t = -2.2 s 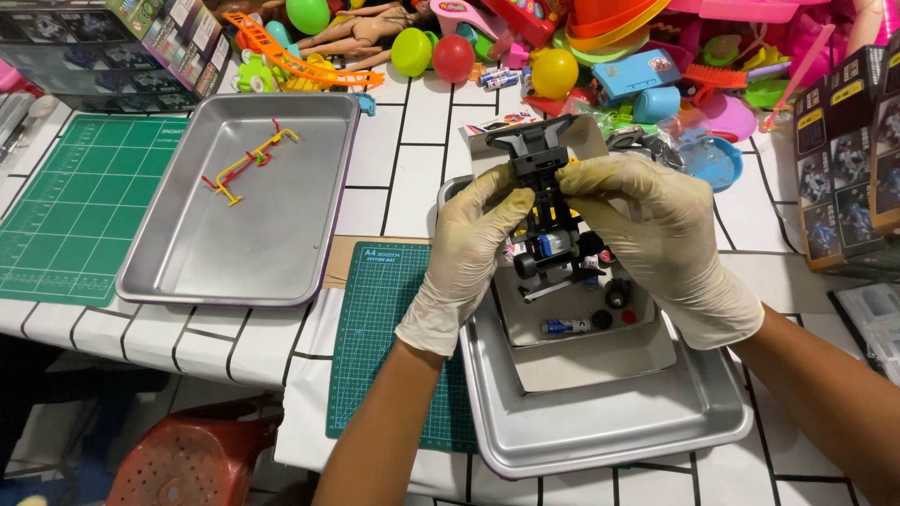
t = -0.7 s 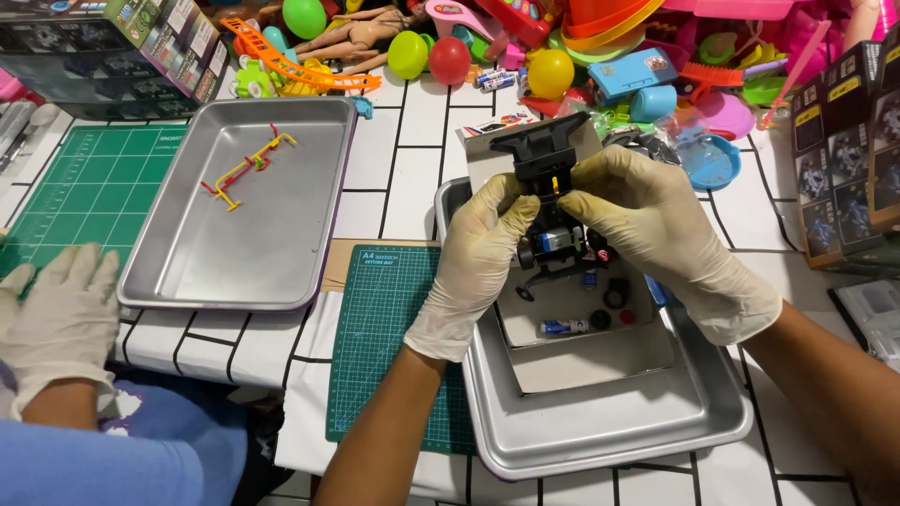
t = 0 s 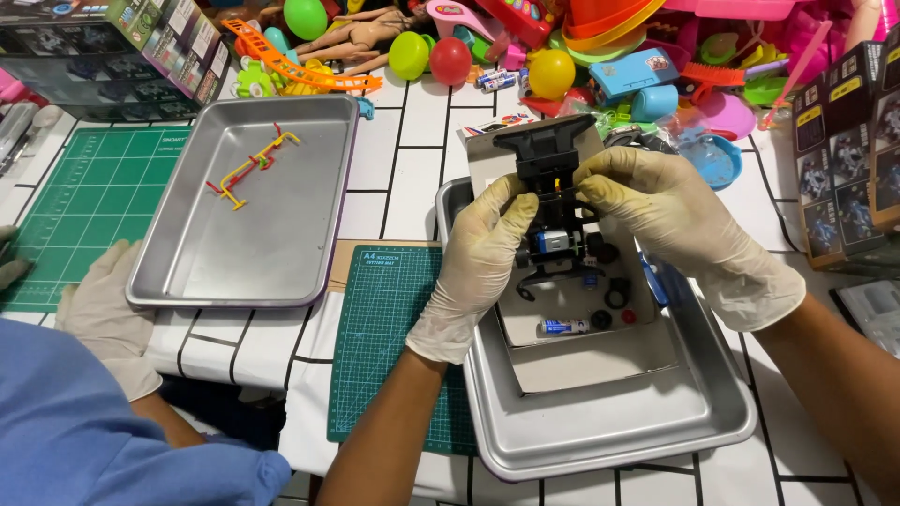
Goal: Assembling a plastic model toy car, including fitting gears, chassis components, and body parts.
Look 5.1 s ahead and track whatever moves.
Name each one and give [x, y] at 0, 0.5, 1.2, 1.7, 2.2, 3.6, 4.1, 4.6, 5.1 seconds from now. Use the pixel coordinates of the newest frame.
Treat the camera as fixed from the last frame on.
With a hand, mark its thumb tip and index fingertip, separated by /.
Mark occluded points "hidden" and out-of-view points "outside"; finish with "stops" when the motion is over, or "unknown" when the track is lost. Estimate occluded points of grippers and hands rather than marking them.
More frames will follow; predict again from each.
black toy car chassis: [550, 205] [510, 186] [525, 199] [538, 215] [527, 201] [531, 204] [532, 207] [517, 220] [522, 219]
left hand: [544, 186]/[553, 167] [502, 174]/[511, 158] [499, 193]/[512, 177] [506, 201]/[529, 192] [527, 194]/[531, 169] [526, 204]/[523, 180] [527, 209]/[522, 173] [505, 209]/[506, 179] [503, 202]/[509, 176]
right hand: [572, 182]/[571, 178] [580, 194]/[584, 176] [545, 219]/[555, 177] [545, 213]/[538, 200] [568, 182]/[567, 159] [573, 200]/[541, 192] [566, 207]/[546, 191] [553, 225]/[531, 208] [554, 225]/[526, 203]

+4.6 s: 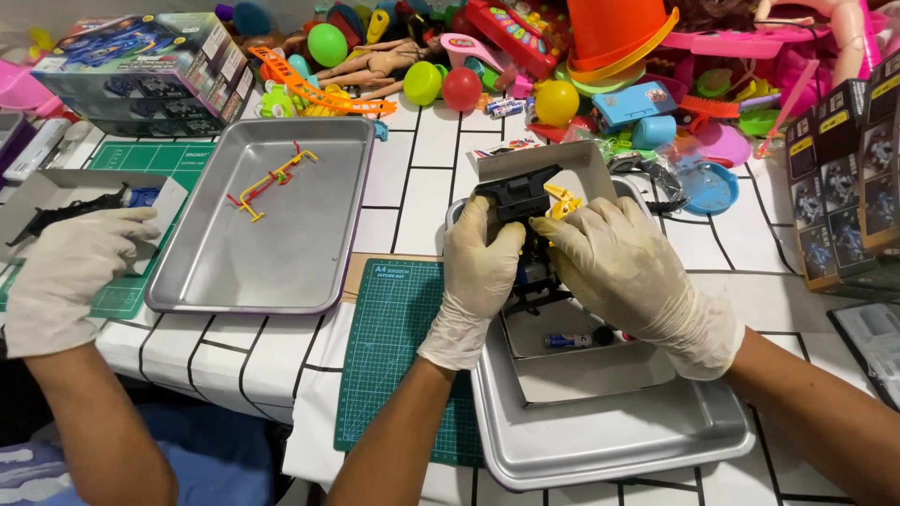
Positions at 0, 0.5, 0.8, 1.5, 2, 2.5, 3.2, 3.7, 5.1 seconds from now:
black toy car chassis: [527, 236] [533, 236] [534, 235] [531, 233] [530, 232] [532, 232] [537, 234] [538, 232] [560, 248]
left hand: [516, 226]/[517, 198] [514, 219]/[521, 195] [523, 212]/[524, 195] [523, 210]/[519, 197] [523, 214]/[522, 202] [525, 212]/[524, 198] [537, 214]/[534, 194] [538, 211]/[534, 195] [557, 233]/[551, 206]
right hand: [562, 242]/[541, 224] [563, 242]/[537, 220] [561, 235]/[543, 218] [552, 241]/[543, 218] [551, 240]/[542, 221] [553, 237]/[541, 208] [555, 237]/[542, 204] [561, 232]/[570, 192] [556, 232]/[575, 184]

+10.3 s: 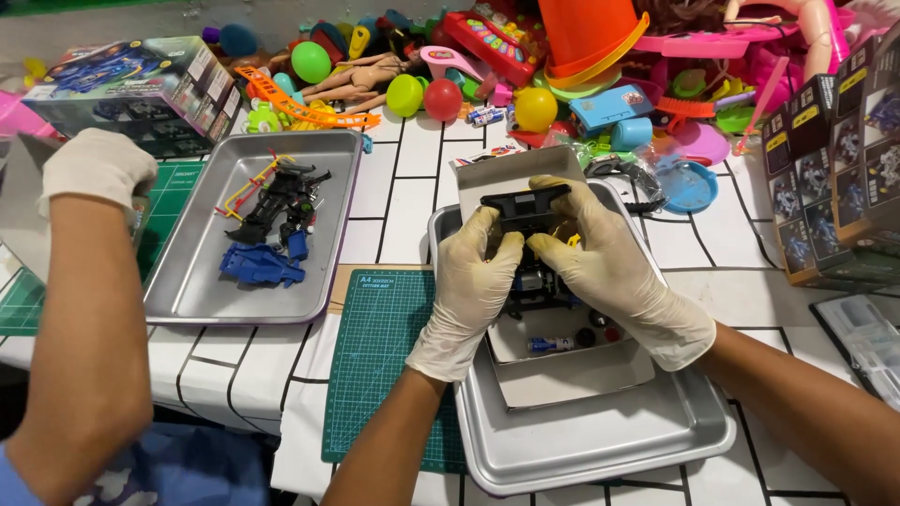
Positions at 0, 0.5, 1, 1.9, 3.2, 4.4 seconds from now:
black toy car chassis: [532, 247] [533, 248] [537, 250] [538, 252] [524, 239] [466, 221]
yellow toy car body shell: [570, 236] [570, 236] [570, 236] [570, 236] [570, 236] [542, 222]
left hand: [513, 233]/[517, 220] [519, 231]/[524, 219] [520, 238]/[521, 224] [523, 238]/[521, 220] [510, 227]/[511, 203] [460, 201]/[451, 181]
right hand: [530, 239]/[530, 182] [527, 235]/[532, 186] [525, 232]/[536, 187] [534, 236]/[540, 189] [561, 207]/[556, 178] [582, 239]/[569, 191]

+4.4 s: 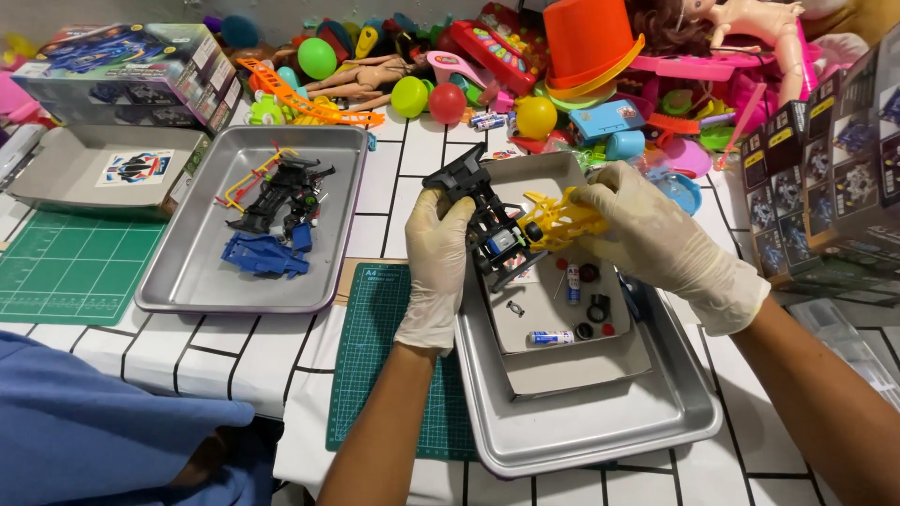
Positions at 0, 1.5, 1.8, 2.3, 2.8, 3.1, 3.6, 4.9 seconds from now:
black toy car chassis: [482, 218] [461, 225] [466, 226] [493, 241] stops
yellow toy car body shell: [561, 219] [560, 199] [535, 211] [517, 224] [514, 225] [512, 225] [514, 227] [506, 230]
left hand: [478, 199]/[470, 179] [434, 199]/[447, 190] [429, 198]/[449, 187] [457, 189]/[482, 185] [474, 187]/[494, 183] [474, 184]/[493, 185] [473, 184]/[493, 185] [507, 208]/[492, 186]
right hand: [586, 241]/[577, 195] [568, 251]/[576, 172] [549, 263]/[556, 177] [527, 273]/[528, 197] [518, 273]/[524, 199] [511, 273]/[527, 199] [512, 269]/[528, 198] [512, 283]/[530, 199]

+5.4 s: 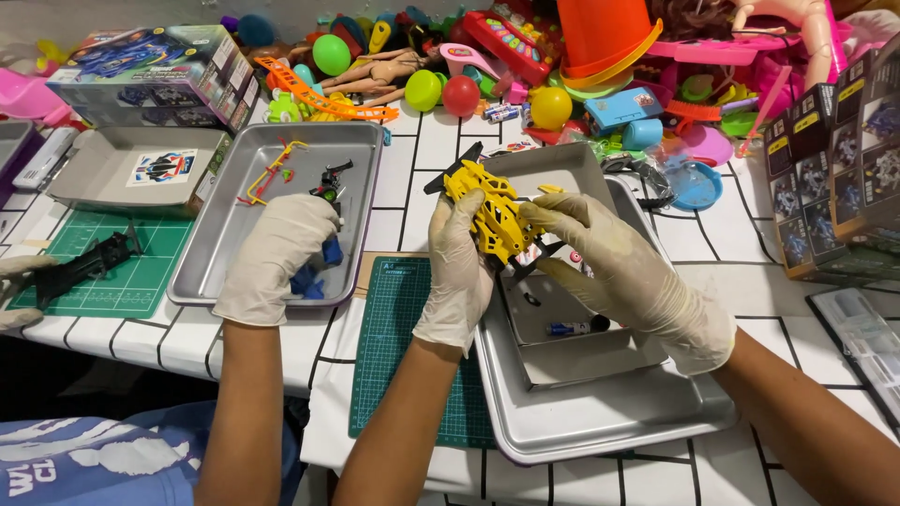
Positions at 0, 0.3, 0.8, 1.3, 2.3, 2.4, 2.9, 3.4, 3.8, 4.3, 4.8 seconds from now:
black toy car chassis: [492, 214] [497, 215] [508, 212] [508, 214] [509, 214] [510, 214] [511, 214] [512, 205] stops
yellow toy car body shell: [488, 209] [498, 210] [509, 205] [508, 207] [510, 206] [512, 206] [511, 204] [515, 199] stops
left hand: [477, 192]/[472, 175] [482, 192]/[476, 178] [514, 202]/[498, 178] [523, 197]/[495, 176] [529, 206]/[495, 174] [533, 207]/[488, 175] [531, 205]/[485, 174] [528, 201]/[493, 164] [536, 202]/[501, 163] [539, 203]/[505, 167] [544, 205]/[520, 179]
right hand: [539, 257]/[521, 208] [544, 240]/[531, 209] [546, 228]/[542, 204] [545, 236]/[535, 217] [545, 234]/[548, 218] [545, 232]/[549, 218] [547, 234]/[547, 215] [550, 235]/[549, 208] stops

